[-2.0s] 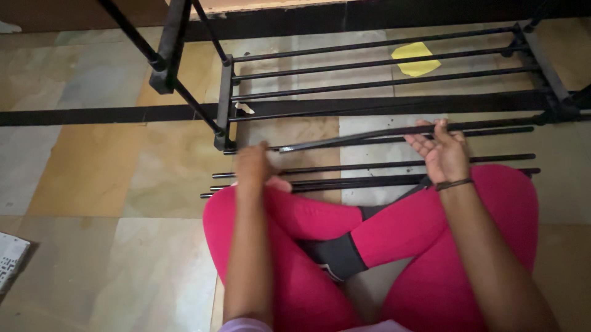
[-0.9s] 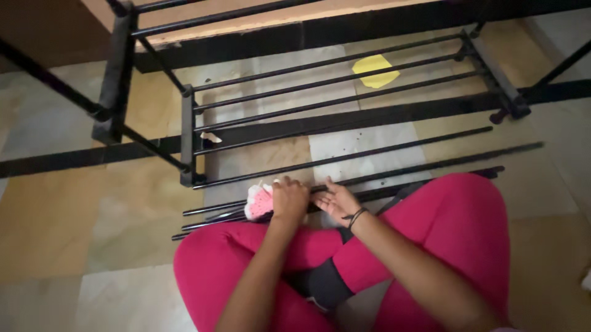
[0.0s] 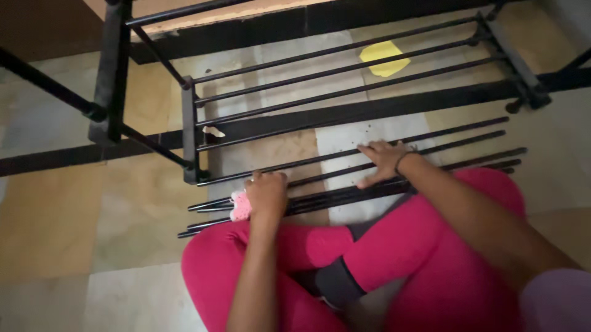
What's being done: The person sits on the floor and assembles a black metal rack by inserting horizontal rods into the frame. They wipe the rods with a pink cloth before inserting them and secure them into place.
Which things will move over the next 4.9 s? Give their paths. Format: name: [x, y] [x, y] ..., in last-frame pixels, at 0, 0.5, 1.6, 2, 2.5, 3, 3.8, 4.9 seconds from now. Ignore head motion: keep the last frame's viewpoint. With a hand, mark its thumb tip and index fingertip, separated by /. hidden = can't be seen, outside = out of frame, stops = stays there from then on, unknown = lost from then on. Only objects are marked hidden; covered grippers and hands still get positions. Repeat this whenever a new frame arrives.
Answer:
pink crocheted cloth: [242, 206] [272, 210] [287, 218] [288, 220] [286, 202] [303, 184] [306, 182] [334, 191]
black metal rod: [349, 171] [355, 173] [362, 184] [361, 182] [361, 183] [360, 182] [370, 179] [370, 179]
black metal rod: [353, 152] [352, 169] [360, 182] [359, 181] [359, 179] [359, 177] [358, 173] [374, 167]
left hand: [278, 180]/[277, 181] [302, 187]/[305, 173] [305, 191]/[301, 189] [300, 187]/[298, 182] [294, 171]/[290, 160] [289, 155]/[287, 152] [283, 154]/[283, 153] [318, 164]/[312, 144]
right hand: [363, 188]/[361, 146] [381, 200]/[353, 164] [378, 198]/[357, 179] [357, 199]/[360, 179] [356, 181]/[359, 173] [353, 179]/[359, 171] [356, 176]/[357, 169] [336, 176]/[325, 156]

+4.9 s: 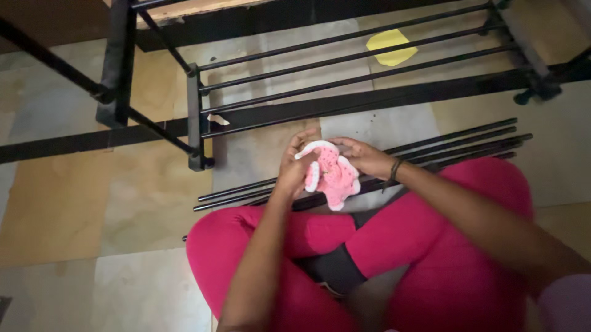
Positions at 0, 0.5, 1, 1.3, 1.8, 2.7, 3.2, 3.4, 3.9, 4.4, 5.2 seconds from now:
pink crocheted cloth: [331, 173] [363, 180] [410, 169] [434, 149] [449, 149] [542, 120] [528, 154] [530, 152] [525, 149] stops
left hand: [319, 151]/[313, 131] [336, 172]/[340, 152] [388, 141]/[392, 129] [404, 142]/[411, 131] [434, 132]/[430, 128] [398, 138]/[398, 137] [396, 139]/[400, 148] [402, 139]/[400, 143] [435, 131]/[435, 121] [496, 87]/[503, 61] [507, 72]/[489, 75]
right hand: [337, 162]/[326, 143] [380, 128]/[373, 130] [417, 144]/[399, 149] [433, 138]/[423, 130] [454, 138]/[458, 120] [563, 116]/[560, 101] [479, 148]/[487, 134] [480, 142]/[488, 131] [531, 82]/[547, 79] [527, 79]/[542, 74] [526, 78]/[538, 78]

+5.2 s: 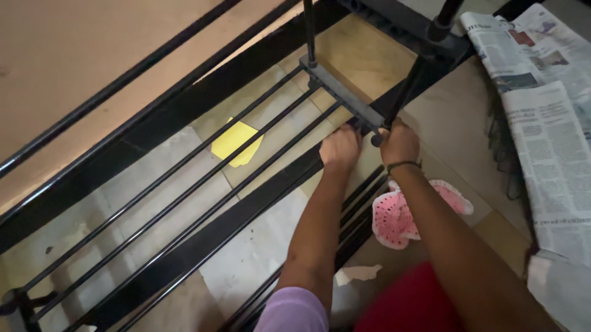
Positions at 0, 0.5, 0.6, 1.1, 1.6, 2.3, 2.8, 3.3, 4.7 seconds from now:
black metal shelf rod: [235, 234] [237, 235] [238, 229] [230, 239] [219, 252] [222, 250] [217, 247] [219, 252] [224, 245]
left hand: [360, 133]/[348, 136] [358, 135]/[347, 135] [353, 143]/[341, 133] [246, 244]/[238, 214] [251, 232]/[248, 220] [256, 227]/[249, 230] [254, 221]/[250, 206] [259, 213]/[254, 217] [245, 238]/[241, 220]
right hand: [381, 130]/[391, 126] [380, 131]/[389, 127] [380, 129]/[389, 125] [322, 187]/[319, 151] [284, 194]/[290, 189] [289, 197]/[293, 191] [279, 201]/[278, 184] [272, 214]/[292, 190] [281, 196]/[284, 191]

